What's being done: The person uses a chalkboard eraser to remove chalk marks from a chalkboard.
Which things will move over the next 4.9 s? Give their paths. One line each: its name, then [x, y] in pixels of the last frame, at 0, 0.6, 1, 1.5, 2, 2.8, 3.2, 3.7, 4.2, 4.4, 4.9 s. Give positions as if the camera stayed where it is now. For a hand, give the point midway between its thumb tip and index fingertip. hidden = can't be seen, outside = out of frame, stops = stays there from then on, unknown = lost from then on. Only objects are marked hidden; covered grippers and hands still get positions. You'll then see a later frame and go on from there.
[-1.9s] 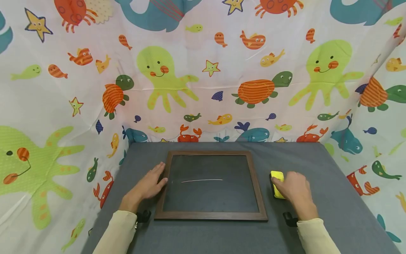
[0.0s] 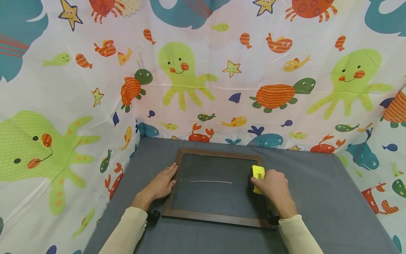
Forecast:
yellow chalkboard eraser: [259, 180] [242, 181] [240, 181] [233, 180] [216, 179] [192, 178] [193, 179] [212, 179] [232, 181] [241, 182] [249, 183]
right hand: [259, 179] [243, 179] [240, 179] [233, 178] [216, 175] [192, 175] [193, 175] [212, 176] [233, 177] [242, 178] [251, 180]

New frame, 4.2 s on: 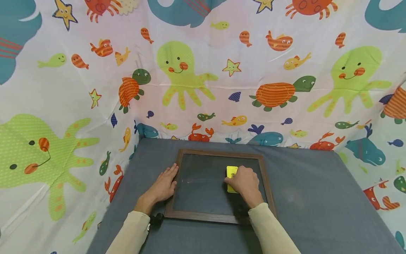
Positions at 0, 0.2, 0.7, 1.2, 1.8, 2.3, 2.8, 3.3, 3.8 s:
yellow chalkboard eraser: [233, 180] [242, 181] [250, 182] [239, 180] [215, 179] [200, 179] [189, 179] [196, 178] [217, 177]
right hand: [233, 176] [243, 177] [252, 179] [239, 177] [215, 175] [200, 175] [189, 176] [196, 174] [218, 174]

